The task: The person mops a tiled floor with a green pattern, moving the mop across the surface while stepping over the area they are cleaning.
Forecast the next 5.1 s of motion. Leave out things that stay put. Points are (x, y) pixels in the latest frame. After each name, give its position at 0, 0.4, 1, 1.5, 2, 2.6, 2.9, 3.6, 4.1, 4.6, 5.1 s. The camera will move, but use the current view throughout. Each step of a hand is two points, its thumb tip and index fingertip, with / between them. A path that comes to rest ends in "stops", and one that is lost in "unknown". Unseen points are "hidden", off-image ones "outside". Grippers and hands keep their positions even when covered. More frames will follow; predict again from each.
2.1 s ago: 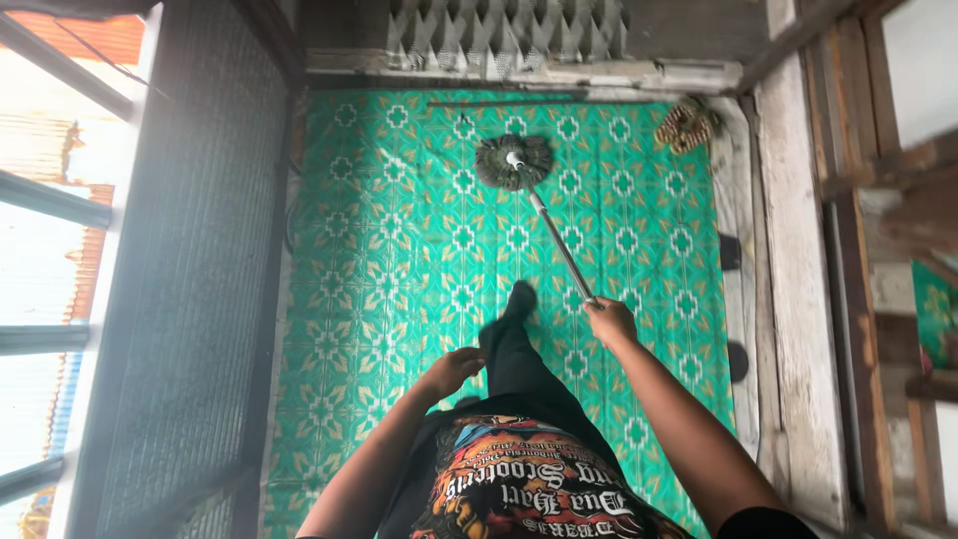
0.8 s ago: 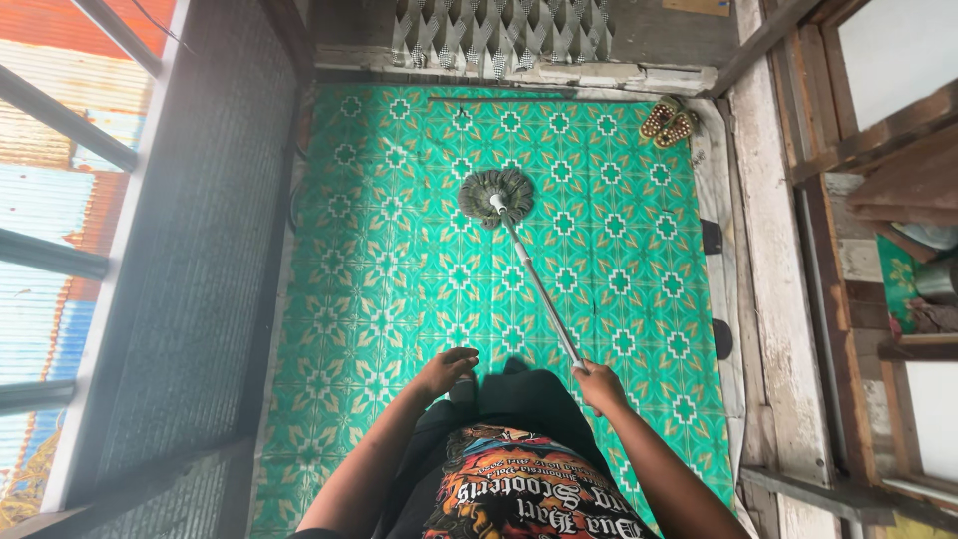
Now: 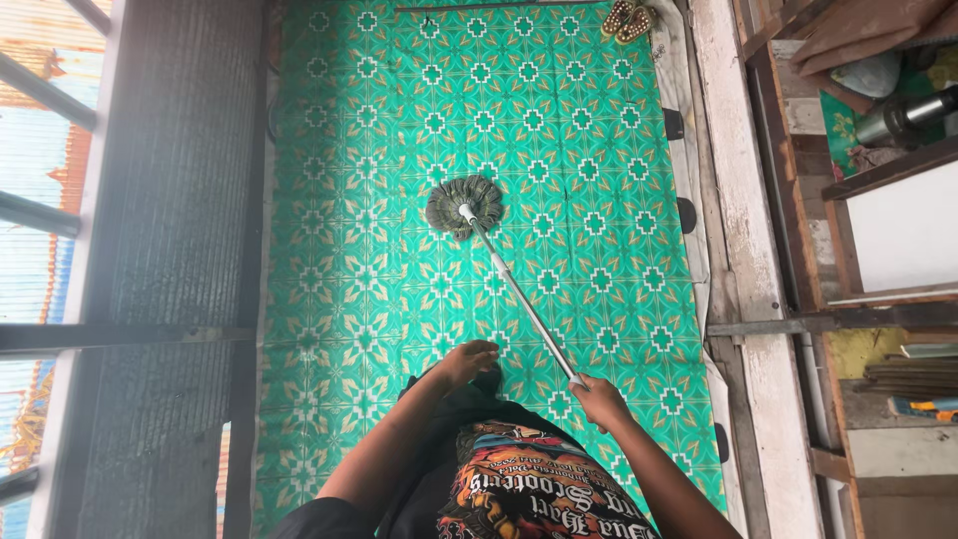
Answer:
mop with round grey head and metal handle: (498, 264) (488, 360) (479, 503) outside outside (439, 445) (417, 356) (410, 160) (390, 64) outside (387, 21)
left hand: (492, 354)/(498, 347) (478, 464)/(485, 450) outside outside outside outside (400, 515)/(407, 496) (381, 293)/(387, 288) (358, 168)/(369, 169) (312, 103)/(322, 108) (341, 144)/(349, 149)
right hand: (571, 385)/(577, 372) (561, 493)/(564, 473) outside outside outside outside (463, 485)/(473, 476) (456, 263)/(465, 263) (439, 154)/(447, 156) (405, 45)/(415, 53) (433, 108)/(442, 110)

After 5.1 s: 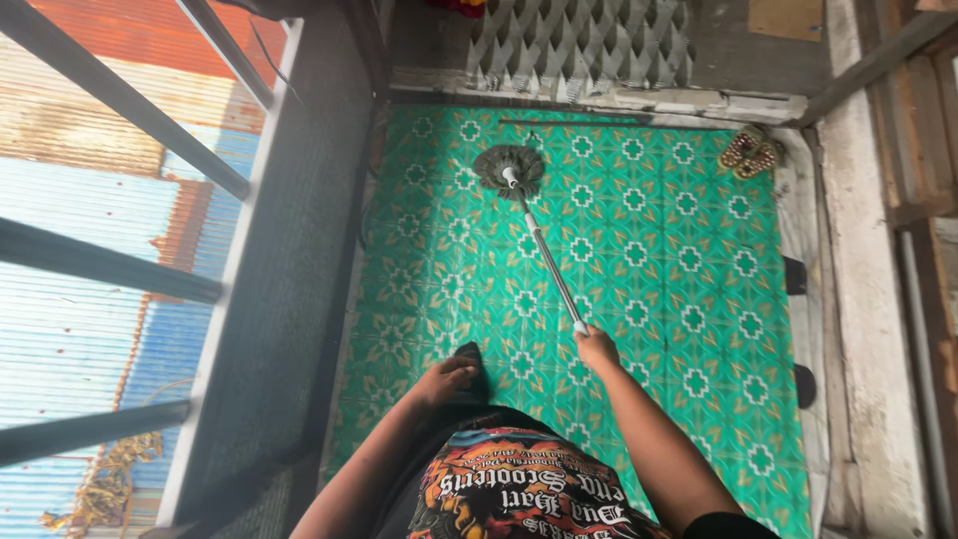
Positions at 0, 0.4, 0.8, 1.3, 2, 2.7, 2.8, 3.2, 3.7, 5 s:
mop with round grey head and metal handle: (531, 222) (559, 384) (553, 498) outside outside outside outside outside outside (452, 180)
left hand: (470, 369)/(473, 363) (543, 490)/(547, 476) outside outside outside outside outside outside outside (455, 279)/(443, 266)
right hand: (572, 328)/(579, 323) (631, 537)/(637, 516) outside outside outside outside outside outside outside (567, 313)/(569, 314)

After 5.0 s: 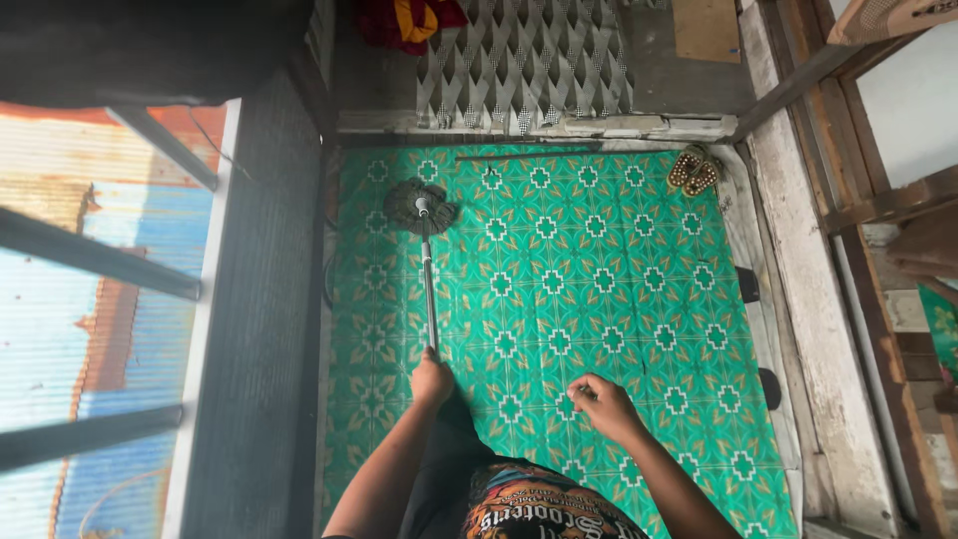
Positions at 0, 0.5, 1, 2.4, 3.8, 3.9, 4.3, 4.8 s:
mop with round grey head and metal handle: (427, 252) (406, 191) (424, 322) outside (388, 354) (383, 316) (367, 219) (388, 297)
left hand: (443, 357)/(427, 342) (402, 283)/(396, 281) (427, 438)/(413, 415) outside (406, 487)/(384, 468) (397, 441)/(378, 424) (373, 322)/(362, 307) (388, 401)/(380, 389)
right hand: (570, 392)/(571, 390) (546, 363)/(548, 365) (587, 448)/(587, 442) outside (569, 479)/(570, 475) (557, 455)/(559, 453) (545, 428)/(548, 425) (576, 475)/(578, 473)

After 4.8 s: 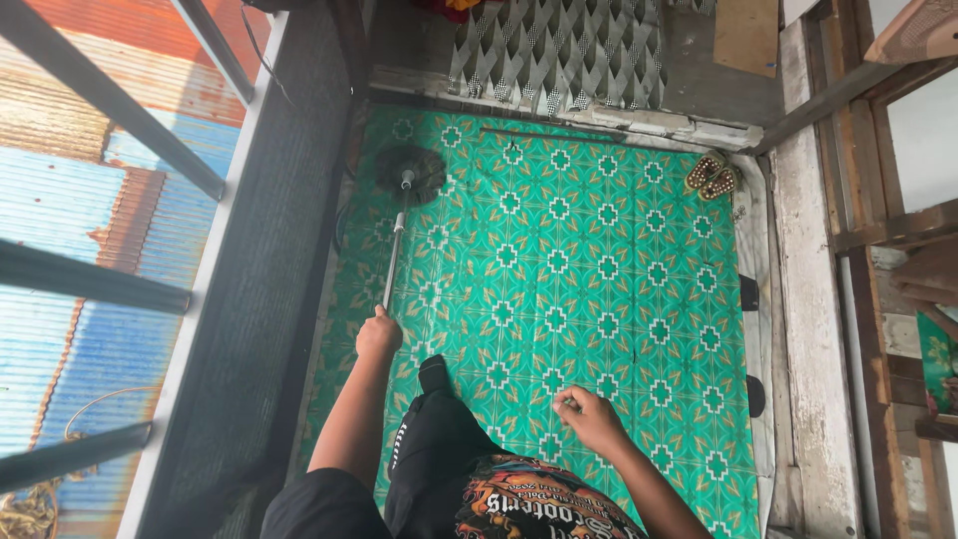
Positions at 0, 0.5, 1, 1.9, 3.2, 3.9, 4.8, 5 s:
mop with round grey head and metal handle: (400, 223) (423, 400) outside outside outside (296, 508) (337, 278) (357, 218)
left hand: (385, 321)/(380, 311) (419, 535)/(401, 515) outside outside outside outside (319, 397)/(312, 371) (331, 323)/(324, 300)
right hand: (556, 406)/(558, 406) outside outside outside outside outside (440, 500)/(444, 499) (452, 495)/(453, 494)

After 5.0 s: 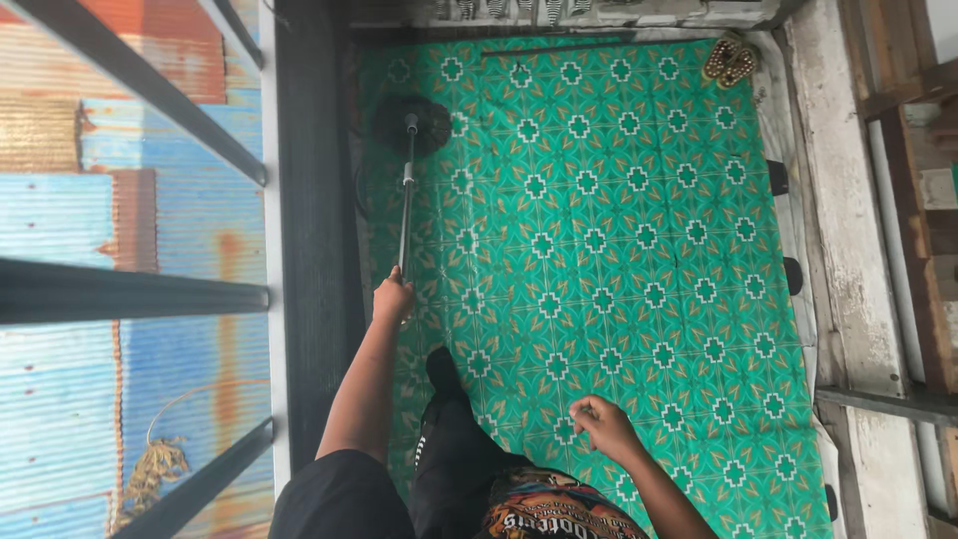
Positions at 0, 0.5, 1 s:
mop with round grey head and metal handle: (409, 174) (457, 209) (557, 355)
left hand: (410, 284)/(395, 263) (467, 315)/(452, 297) (576, 467)/(554, 444)
right hand: (574, 412)/(572, 411) (625, 431)/(622, 432) (699, 480)/(690, 474)

